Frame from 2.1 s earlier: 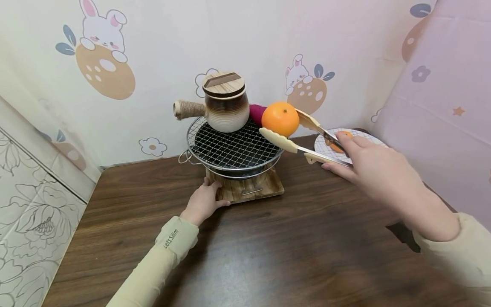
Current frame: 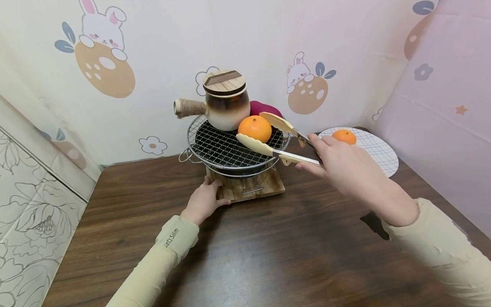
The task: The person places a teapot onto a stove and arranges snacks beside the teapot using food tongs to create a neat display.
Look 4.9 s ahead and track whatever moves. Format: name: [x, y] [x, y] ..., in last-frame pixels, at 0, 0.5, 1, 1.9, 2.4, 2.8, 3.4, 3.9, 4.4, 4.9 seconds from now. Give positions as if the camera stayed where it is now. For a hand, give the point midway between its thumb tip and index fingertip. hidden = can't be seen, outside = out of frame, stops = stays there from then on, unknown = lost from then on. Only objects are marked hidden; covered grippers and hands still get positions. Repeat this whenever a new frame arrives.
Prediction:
metal food tongs with cream tips: [289, 146] [300, 136] [338, 123] [356, 133] [359, 139] [360, 143] [363, 149] [362, 151] [361, 153] [356, 153]
right hand: [312, 151] [323, 143] [360, 134] [375, 141] [378, 145] [378, 153] [382, 156] [379, 160] [376, 161] [371, 160]

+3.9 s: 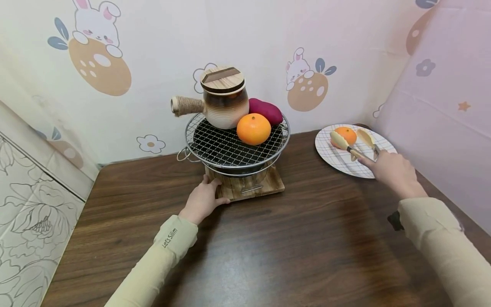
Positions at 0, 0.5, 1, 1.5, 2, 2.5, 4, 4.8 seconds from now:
orange tangerine: [344, 137] [344, 137] [344, 137] [344, 137] [345, 137] [349, 131] [310, 97] [272, 96]
metal food tongs with cream tips: [363, 149] [361, 151] [357, 151] [357, 151] [357, 151] [362, 147] [334, 120] [307, 123]
right hand: [380, 158] [377, 160] [371, 158] [372, 160] [372, 160] [377, 157] [356, 133] [333, 134]

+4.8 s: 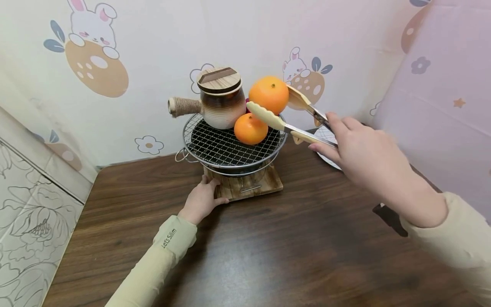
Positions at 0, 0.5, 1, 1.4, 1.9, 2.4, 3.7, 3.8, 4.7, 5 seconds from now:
orange tangerine: [269, 96] [235, 117] [221, 130] [218, 137] [218, 144] stops
metal food tongs with cream tips: [303, 122] [273, 141] [258, 150] [254, 154] [253, 159] [252, 159] [306, 118] [311, 115] [329, 121] [326, 128]
right hand: [329, 132] [298, 149] [284, 157] [279, 162] [276, 165] [275, 165] [328, 125] [333, 122] [347, 136] [344, 141]

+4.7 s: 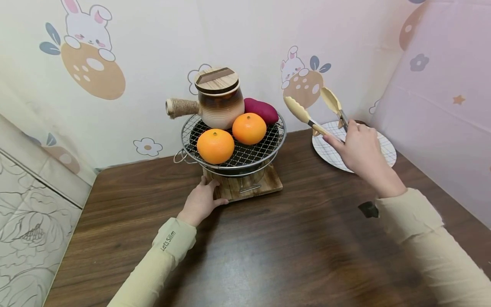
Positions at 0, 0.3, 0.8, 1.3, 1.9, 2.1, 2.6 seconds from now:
metal food tongs with cream tips: [328, 120] [325, 127] [315, 140] [308, 146] [304, 151] stops
right hand: [346, 135] [343, 140] [333, 151] [325, 157] [321, 160] [319, 160] [318, 162]

